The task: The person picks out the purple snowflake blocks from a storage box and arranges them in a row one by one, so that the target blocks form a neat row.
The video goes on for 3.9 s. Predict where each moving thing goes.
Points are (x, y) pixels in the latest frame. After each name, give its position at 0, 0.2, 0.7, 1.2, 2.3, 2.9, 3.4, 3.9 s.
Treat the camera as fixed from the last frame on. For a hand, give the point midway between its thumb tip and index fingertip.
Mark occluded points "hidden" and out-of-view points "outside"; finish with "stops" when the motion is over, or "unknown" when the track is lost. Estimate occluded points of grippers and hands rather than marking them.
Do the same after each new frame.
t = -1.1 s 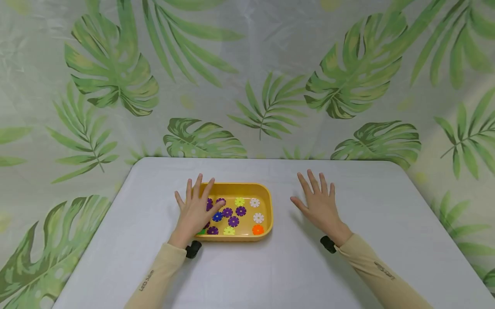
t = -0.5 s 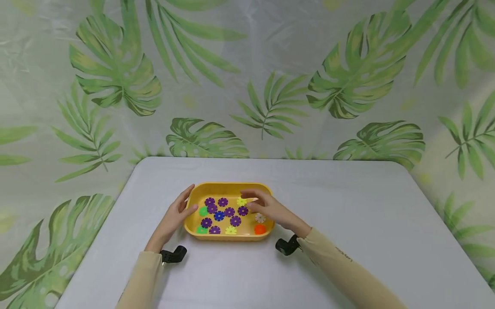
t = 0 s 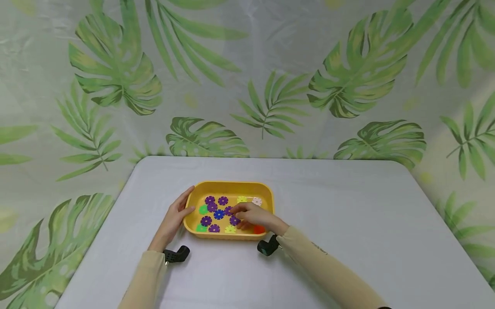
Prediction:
purple snowflake block: (234, 221) (233, 222) (232, 224) (232, 222) (290, 204) stops
right hand: (237, 213) (237, 218) (235, 224) (234, 220) (295, 198) (238, 207) (214, 226) (222, 228)

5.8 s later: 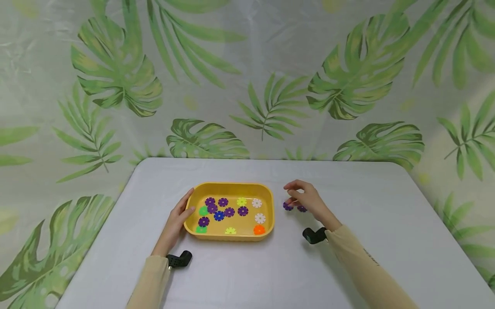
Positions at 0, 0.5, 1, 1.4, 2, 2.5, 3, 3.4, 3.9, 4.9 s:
purple snowflake block: (229, 212) (229, 212) (229, 212) (230, 212) (260, 197) (316, 204) (318, 208) stops
right hand: (289, 190) (246, 197) (231, 204) (232, 209) (262, 191) (318, 199) (315, 195) (266, 189) (242, 202) (238, 212)

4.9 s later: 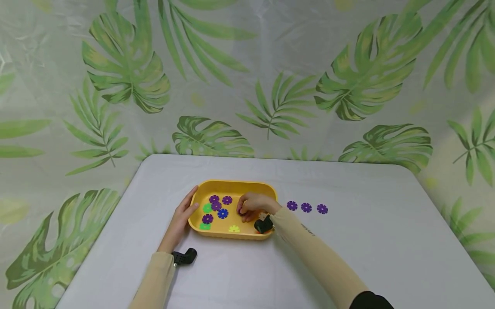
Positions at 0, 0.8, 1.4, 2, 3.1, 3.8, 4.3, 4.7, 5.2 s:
purple snowflake block: (242, 211) (297, 194) (338, 209) stops
purple snowflake block: (207, 219) (207, 219) (207, 219) (207, 219) (207, 220) (210, 222) (211, 221) (238, 208) (311, 198)
right hand: (242, 211) (298, 190) (340, 205) (287, 193) (208, 217) (212, 221) (214, 216) (241, 203) (313, 194)

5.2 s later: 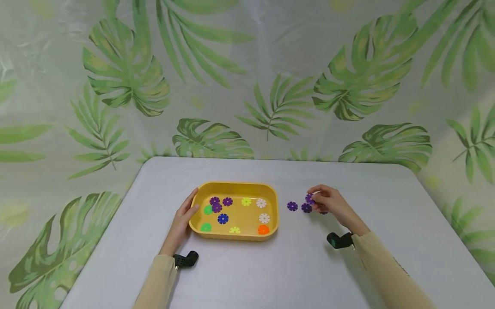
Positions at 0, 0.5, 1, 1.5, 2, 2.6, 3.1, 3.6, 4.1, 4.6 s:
purple snowflake block: (310, 198) (353, 210) stops
purple snowflake block: (217, 208) (217, 208) (217, 208) (217, 208) (217, 208) (217, 207) (223, 204) (273, 193) (339, 208) (368, 213)
right hand: (312, 194) (355, 206) (343, 196) (270, 186) (224, 198) (218, 204) (227, 199) (275, 188) (342, 202) (370, 209)

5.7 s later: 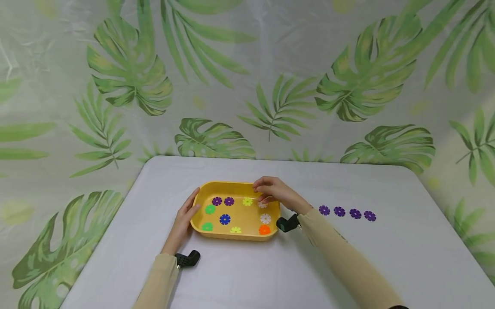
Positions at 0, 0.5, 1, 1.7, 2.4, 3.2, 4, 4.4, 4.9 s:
purple snowflake block: (229, 202) (229, 202) (230, 204) (232, 210) (276, 193) (367, 210) (380, 215) (387, 219) (387, 219)
right hand: (258, 188) (231, 199) (232, 205) (235, 208) (277, 189) (368, 203) (378, 204) (321, 189) (246, 190)

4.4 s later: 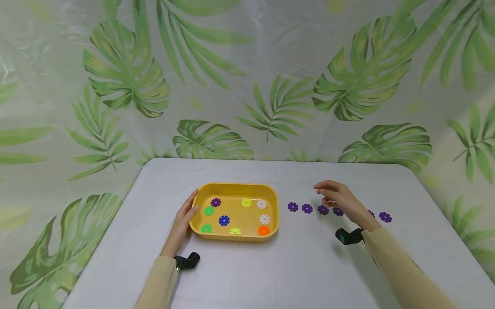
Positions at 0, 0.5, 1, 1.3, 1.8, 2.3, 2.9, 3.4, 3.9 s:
purple snowflake block: (216, 203) (216, 203) (216, 203) (217, 205) (218, 206) (224, 203) (293, 194) (364, 208) (399, 218)
right hand: (319, 188) (245, 190) (219, 200) (218, 203) (219, 206) (225, 201) (295, 190) (366, 202) (403, 213)

